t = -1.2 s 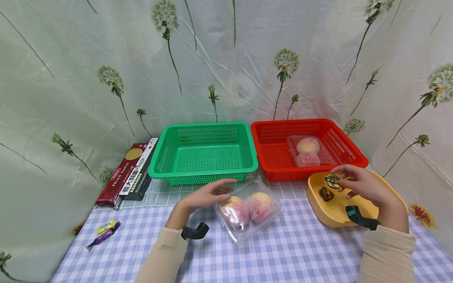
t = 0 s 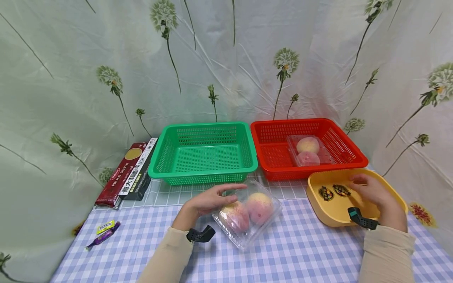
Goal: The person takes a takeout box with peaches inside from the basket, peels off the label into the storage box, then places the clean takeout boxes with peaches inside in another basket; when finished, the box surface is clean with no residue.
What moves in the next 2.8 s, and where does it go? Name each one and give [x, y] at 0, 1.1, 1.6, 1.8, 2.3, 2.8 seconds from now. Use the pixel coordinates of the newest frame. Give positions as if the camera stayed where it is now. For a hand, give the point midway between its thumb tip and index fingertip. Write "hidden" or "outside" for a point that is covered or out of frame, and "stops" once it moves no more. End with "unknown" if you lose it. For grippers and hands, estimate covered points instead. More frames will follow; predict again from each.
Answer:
clear plastic box with two peaches: [247, 214] [256, 214] [264, 180] [267, 165] [280, 149] [282, 144]
left hand: [240, 195] [245, 192] [246, 162] [249, 148] [266, 131] [271, 126]
right hand: [350, 183] [352, 162] stops

